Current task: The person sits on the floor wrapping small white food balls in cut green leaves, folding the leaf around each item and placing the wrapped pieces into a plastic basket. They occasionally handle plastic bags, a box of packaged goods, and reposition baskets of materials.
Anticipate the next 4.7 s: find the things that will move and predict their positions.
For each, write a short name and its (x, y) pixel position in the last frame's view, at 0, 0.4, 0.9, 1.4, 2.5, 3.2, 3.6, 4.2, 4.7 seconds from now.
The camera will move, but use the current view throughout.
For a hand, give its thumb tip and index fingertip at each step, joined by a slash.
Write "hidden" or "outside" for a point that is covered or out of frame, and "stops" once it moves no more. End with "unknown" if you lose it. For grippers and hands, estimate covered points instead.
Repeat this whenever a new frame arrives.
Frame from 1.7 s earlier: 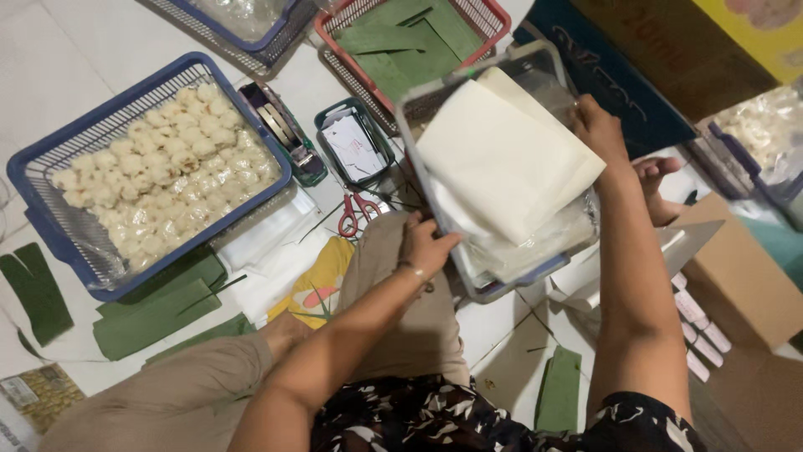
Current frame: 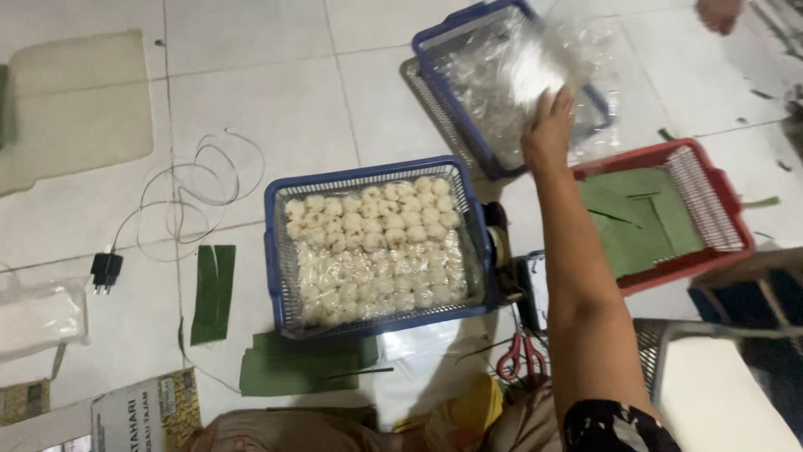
blue basket lined with clear plastic: (512, 85) (517, 109) (543, 190) stops
small clear plastic wrapper: (424, 392) (424, 392) (424, 392) (424, 392) (400, 416) (293, 209) (333, 216) (319, 212) (357, 336)
white rice ball: hidden hidden hidden hidden hidden (308, 242) (311, 241) (318, 242) (361, 345)
right hand: (533, 110)/(543, 82) (510, 176)/(529, 189) (526, 333)/(524, 330) (437, 404)/(443, 400) (419, 426)/(423, 376) (414, 384)/(417, 362) (419, 378)/(421, 364) (419, 371)/(419, 362) (420, 400)/(424, 368)

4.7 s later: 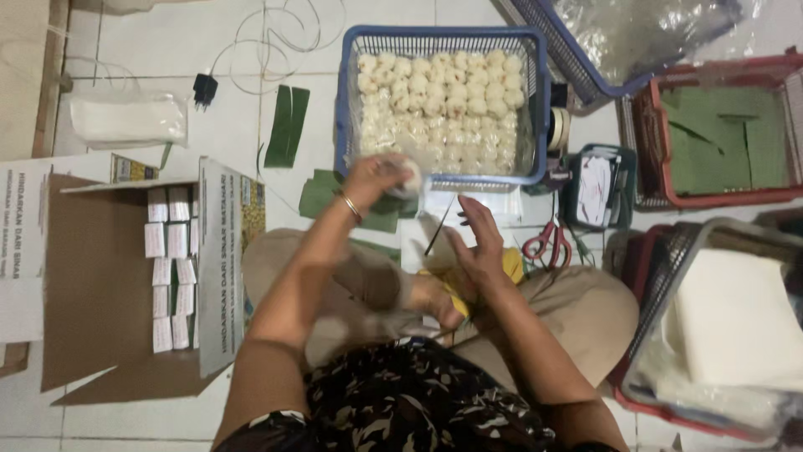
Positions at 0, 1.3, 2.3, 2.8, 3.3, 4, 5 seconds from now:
small clear plastic wrapper: (404, 173) (421, 253) (425, 244) (445, 224) (467, 240) (493, 241) hidden
white rice ball: (406, 178) (413, 271) (428, 249) (452, 229) (475, 245) (501, 244) hidden
cut green banana leaf wrapper: (329, 203) (329, 203) (329, 203) (353, 210) (341, 209) (349, 231) (443, 264)
left hand: (412, 174)/(411, 161) (421, 255)/(382, 201) (435, 238)/(418, 218) (338, 203)/(299, 186) (294, 189)/(294, 187) (337, 206)/(337, 201) (436, 260)/(429, 225)
right hand: (448, 228)/(458, 200) (425, 278)/(420, 264) (427, 264)/(447, 231) (459, 228)/(455, 209) (474, 232)/(480, 223) (491, 242)/(499, 225) (444, 271)/(459, 249)

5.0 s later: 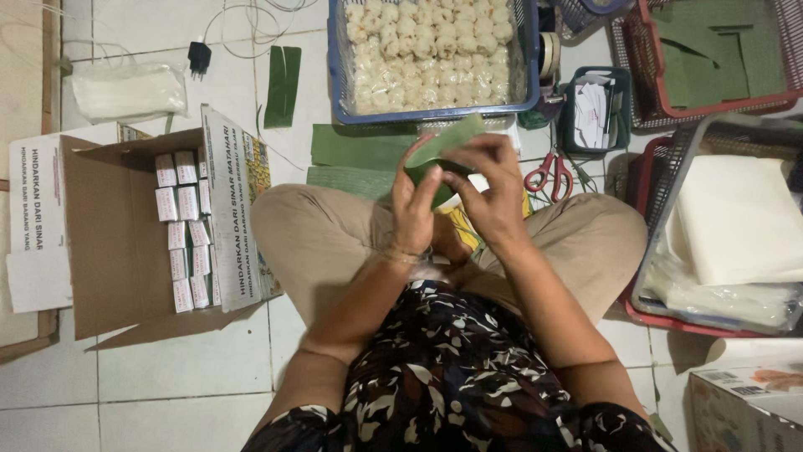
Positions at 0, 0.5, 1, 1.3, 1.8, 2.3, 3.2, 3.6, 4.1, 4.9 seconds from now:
cut green banana leaf wrapper: (442, 151) (439, 162) (462, 162) (486, 141) (483, 138) (480, 152) (428, 153) (423, 186) (440, 176) (442, 171)
left hand: (437, 171)/(427, 141) (433, 178)/(422, 137) (425, 158)/(418, 147) (435, 129)/(419, 129) (425, 128)/(420, 130) (362, 138)/(357, 134) (435, 159)/(425, 136) (424, 186)/(420, 166) (435, 176)/(432, 160) (438, 173)/(435, 157)
right hand: (445, 179)/(458, 155) (442, 181)/(455, 155) (455, 163)/(471, 142) (477, 138)/(487, 122) (471, 145)/(483, 117) (469, 160)/(477, 145) (446, 162)/(449, 156) (570, 116)/(577, 116) (596, 133)/(609, 130) (584, 118)/(590, 116)

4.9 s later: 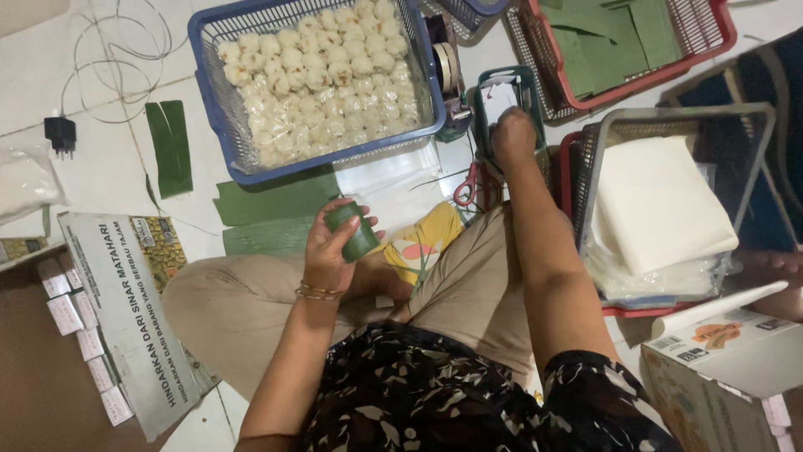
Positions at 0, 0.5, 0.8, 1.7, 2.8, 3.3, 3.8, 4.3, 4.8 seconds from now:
cut green banana leaf wrapper: (351, 231) (357, 230) (355, 232) (320, 235) (308, 226) (336, 228) (354, 226) (349, 228) (359, 223)
small white paper slip: hidden hidden (496, 123) (355, 223) (612, 400) hidden hidden hidden hidden
left hand: (354, 221)/(348, 202) (360, 220)/(355, 202) (358, 222)/(353, 204) (328, 229)/(310, 196) (307, 216)/(294, 196) (337, 216)/(327, 195) (357, 214)/(348, 195) (351, 216)/(343, 197) (361, 212)/(351, 190)
right hand: (496, 118)/(501, 116) (488, 117)/(493, 114) (492, 120)/(493, 112) (359, 215)/(359, 199) (578, 290)/(587, 284) (489, 115)/(493, 108) (481, 126)/(494, 115) (479, 126)/(494, 117) (492, 119)/(497, 115)

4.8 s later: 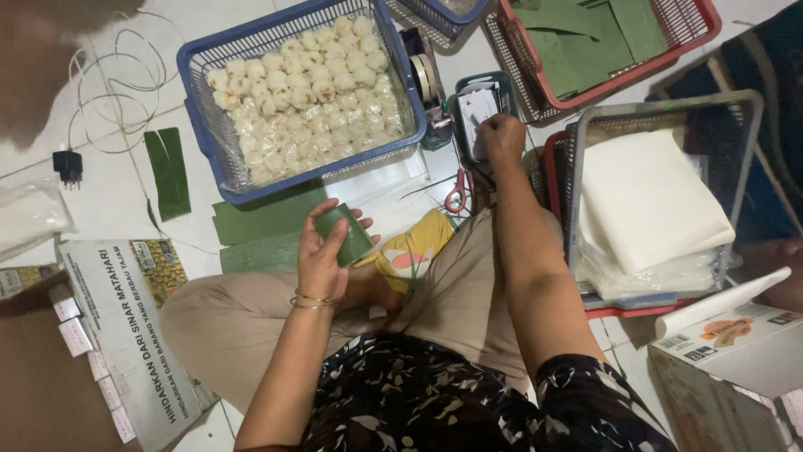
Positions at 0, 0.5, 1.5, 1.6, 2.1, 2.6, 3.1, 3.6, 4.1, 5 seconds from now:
cut green banana leaf wrapper: (344, 235) (340, 238) (344, 239) (340, 245) (322, 269) (300, 282) (352, 254) (364, 230) (355, 228) (336, 270)
white paper label with red print: hidden (480, 136) (379, 239) (378, 228) (352, 253) (305, 284) hidden hidden hidden (332, 265)
left hand: (344, 224)/(335, 204) (342, 228)/(334, 209) (352, 230)/(336, 205) (348, 238)/(330, 210) (332, 262)/(310, 229) (321, 262)/(294, 242) (335, 247)/(338, 236) (346, 228)/(343, 221) (353, 247)/(343, 236) (335, 290)/(322, 282)
right hand: (477, 124)/(482, 120) (467, 129)/(484, 115) (393, 231)/(392, 218) (387, 222)/(388, 209) (364, 245)/(365, 232) (331, 310)/(319, 275) (394, 208)/(387, 186) (435, 110)/(436, 112) (452, 124)/(455, 126) (351, 275)/(333, 253)

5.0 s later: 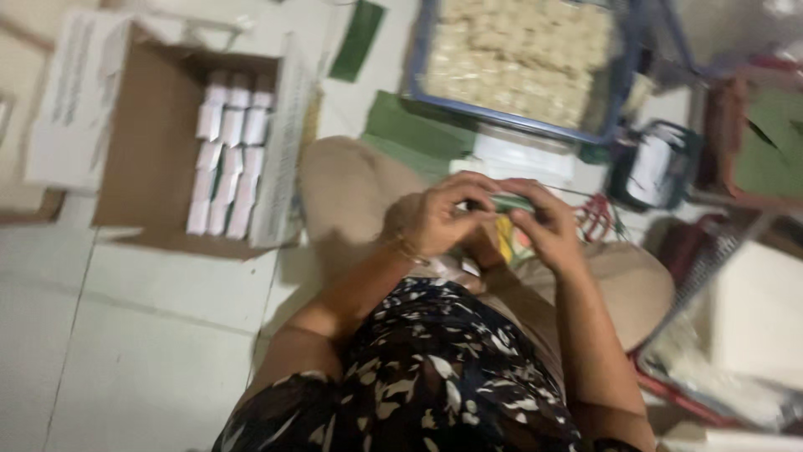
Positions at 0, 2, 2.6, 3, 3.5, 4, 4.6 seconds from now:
left hand: (492, 217)/(491, 203) (308, 284)/(318, 274) (519, 263)/(528, 254) (524, 278)/(541, 262) (526, 325)/(541, 310) (457, 307)/(465, 273) (272, 234)/(259, 232)
right hand: (505, 215)/(504, 188) (558, 269)/(560, 261) (561, 398)/(570, 385) (563, 382)/(579, 371) (544, 361)/(554, 350) (640, 414)/(638, 410) (520, 139)/(523, 104)

